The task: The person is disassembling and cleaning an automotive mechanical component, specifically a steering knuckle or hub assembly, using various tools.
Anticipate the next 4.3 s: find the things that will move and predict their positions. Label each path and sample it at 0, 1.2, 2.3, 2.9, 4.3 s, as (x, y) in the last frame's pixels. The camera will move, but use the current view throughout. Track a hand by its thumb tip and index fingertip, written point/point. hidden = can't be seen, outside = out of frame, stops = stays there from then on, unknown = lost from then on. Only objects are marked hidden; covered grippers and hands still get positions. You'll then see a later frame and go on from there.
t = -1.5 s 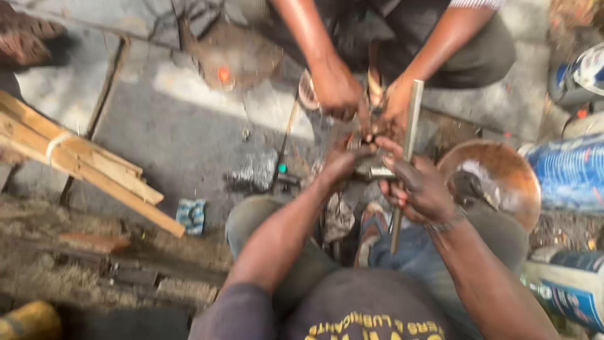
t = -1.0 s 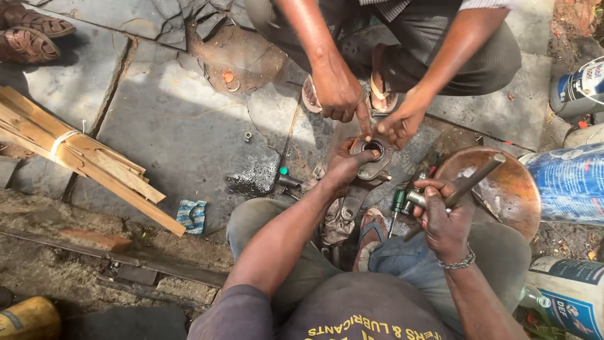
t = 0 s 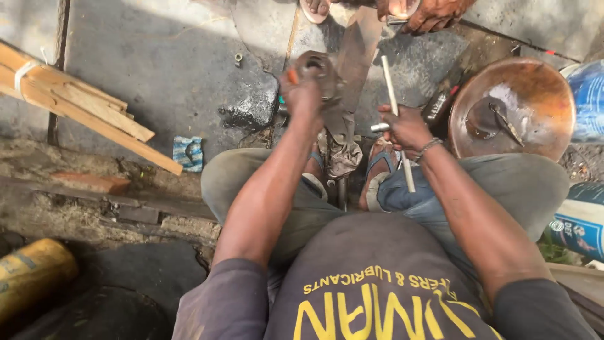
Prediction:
orange and grey metal slack adjuster: (319, 85) (302, 81) (350, 92) (346, 97) (351, 98)
T-handle socket wrench: (396, 125) (363, 112) (411, 104) (409, 111) (406, 125)
left hand: (316, 70)/(294, 66) (301, 71)/(282, 60) (352, 80)/(346, 55) (346, 84)/(343, 58) (352, 90)/(354, 63)
right hand: (385, 119)/(380, 112) (347, 120)/(338, 98) (399, 91)/(395, 99) (385, 105)/(385, 113) (389, 110)/(386, 114)

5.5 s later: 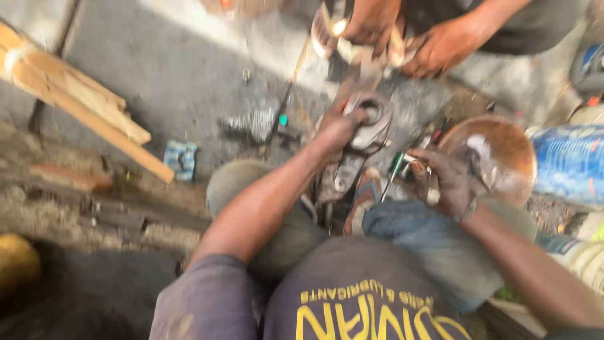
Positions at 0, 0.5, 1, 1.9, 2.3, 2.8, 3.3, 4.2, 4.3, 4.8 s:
orange and grey metal slack adjuster: (363, 130) (345, 106) (320, 101) (296, 87) (285, 80) (290, 88) (293, 97) stops
T-handle socket wrench: (427, 179) (382, 165) (361, 140) stops
short metal pin: hidden hidden hidden hidden hidden (340, 130) (392, 31) (383, 42) stops
left hand: (369, 116)/(372, 100) (344, 99)/(337, 86) (305, 84)/(300, 74) (283, 73)/(272, 64) (274, 72)/(263, 60) (277, 77)/(270, 66) (281, 80)/(272, 71) stops
right hand: (415, 165)/(415, 154) (374, 157)/(373, 157) (339, 176)/(341, 165) (312, 178)/(313, 169) (284, 139)/(281, 118) (348, 114)/(341, 118) (400, 33)/(393, 28) (384, 43)/(386, 32) (383, 44)/(385, 33) (390, 41)/(386, 36)

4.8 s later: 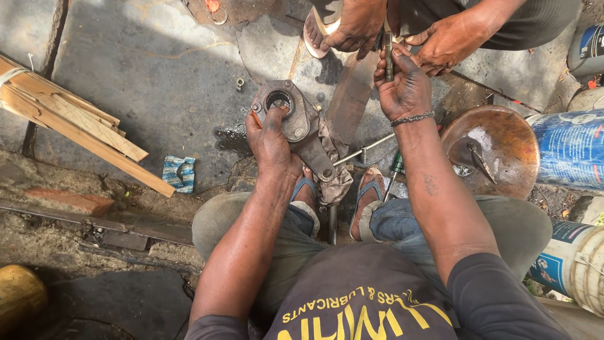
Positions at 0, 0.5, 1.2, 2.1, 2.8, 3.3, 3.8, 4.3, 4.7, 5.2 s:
orange and grey metal slack adjuster: (293, 123) (289, 121) (236, 128) (254, 121) (291, 125) (344, 148) (348, 150) (354, 143) (405, 175) (370, 158)
dirty grey rag: (333, 173) (333, 173) (333, 173) (320, 157) (354, 150) (392, 164) (416, 207) (369, 187) (386, 213) (401, 189)
left hand: (281, 109)/(268, 97) (277, 108)/(265, 94) (200, 118)/(199, 110) (225, 109)/(221, 98) (275, 111)/(266, 91) (340, 138)/(335, 115) (335, 135)/(335, 122) (353, 145)/(346, 110) (396, 178)/(409, 141) (371, 149)/(369, 122)
right hand: (397, 51)/(392, 44) (390, 58)/(387, 50) (314, 162)/(315, 156) (335, 155)/(324, 147) (389, 157)/(383, 129) (380, 175)/(376, 169) (421, 178)/(434, 149) (380, 162)/(379, 155) (392, 187)/(383, 183) (388, 184)/(399, 162)

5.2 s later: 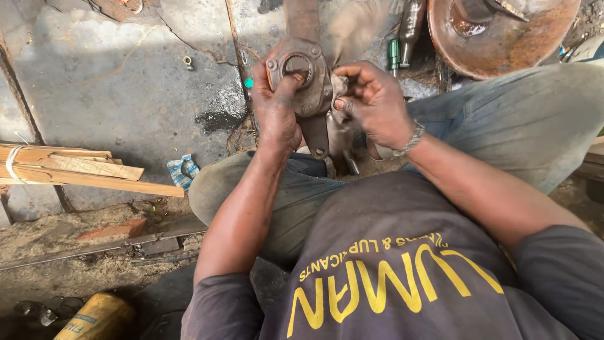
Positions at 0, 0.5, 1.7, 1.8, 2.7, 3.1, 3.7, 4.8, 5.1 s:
orange and grey metal slack adjuster: (304, 87) (316, 98) (328, 96) (331, 93) (293, 89) (282, 96) (277, 88) (276, 88) (243, 90)
dirty grey rag: (342, 104) (345, 92) (344, 58) (343, 55) (304, 99) (340, 94) (311, 165) (310, 129) (348, 152)
left hand: (298, 76)/(284, 50) (309, 82)/(302, 62) (328, 103)/(317, 64) (331, 103)/(319, 65) (278, 71)/(300, 51) (228, 74)/(279, 35) (229, 75)/(273, 35) (231, 60)/(257, 40) (187, 79)/(224, 47)
right hand: (336, 104)/(335, 75) (346, 110)/(351, 100) (337, 45)/(333, 38) (338, 49)/(332, 48) (312, 85)/(313, 70) (335, 66)/(325, 57) (283, 125)/(282, 116) (309, 130)/(305, 119) (376, 148)/(372, 136)

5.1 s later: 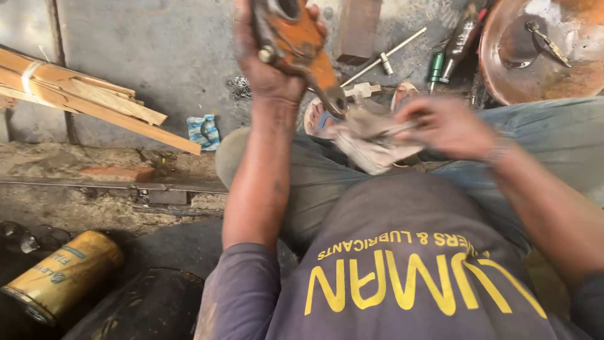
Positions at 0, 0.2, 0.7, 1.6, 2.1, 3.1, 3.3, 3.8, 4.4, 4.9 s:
orange and grey metal slack adjuster: (294, 42) (278, 46) (287, 43) (274, 68) (287, 77) (322, 103) (323, 106) (326, 102) (319, 107) (295, 110)
dirty grey rag: (376, 137) (527, 118) (467, 122) (427, 125) (415, 124) (372, 55) (366, 120) (381, 140) (378, 136) (380, 103)
left hand: (245, 14)/outside (217, 15)/outside (212, 26)/outside (228, 60)/(252, 42) (239, 70)/(265, 35) (319, 99)/(302, 36) (321, 95)/(300, 34) (318, 88)/(297, 37) (316, 89)/(295, 39) (270, 85)/(257, 54)
right hand: (406, 137)/(404, 125) (517, 138)/(512, 131) unknown

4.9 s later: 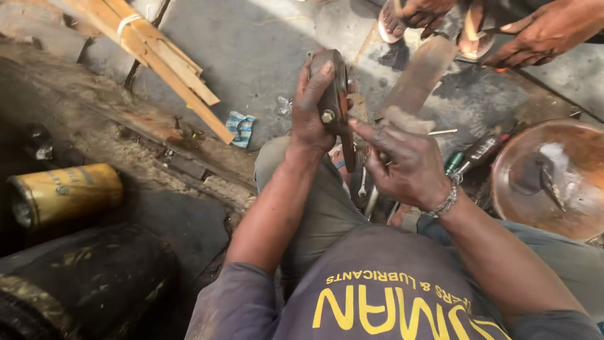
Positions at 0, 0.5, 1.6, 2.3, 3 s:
dirty grey rag: (404, 125) (369, 158) (376, 146) (371, 136) (382, 150)
left hand: (328, 68)/(326, 46) (307, 71)/(316, 62) (331, 75)/(339, 50) (332, 78)/(337, 53) (332, 80)/(333, 56)
right hand: (373, 147)/(354, 116) (357, 147)/(337, 113) (368, 116)/(346, 86) (376, 113)/(362, 83) (375, 126)/(365, 96)

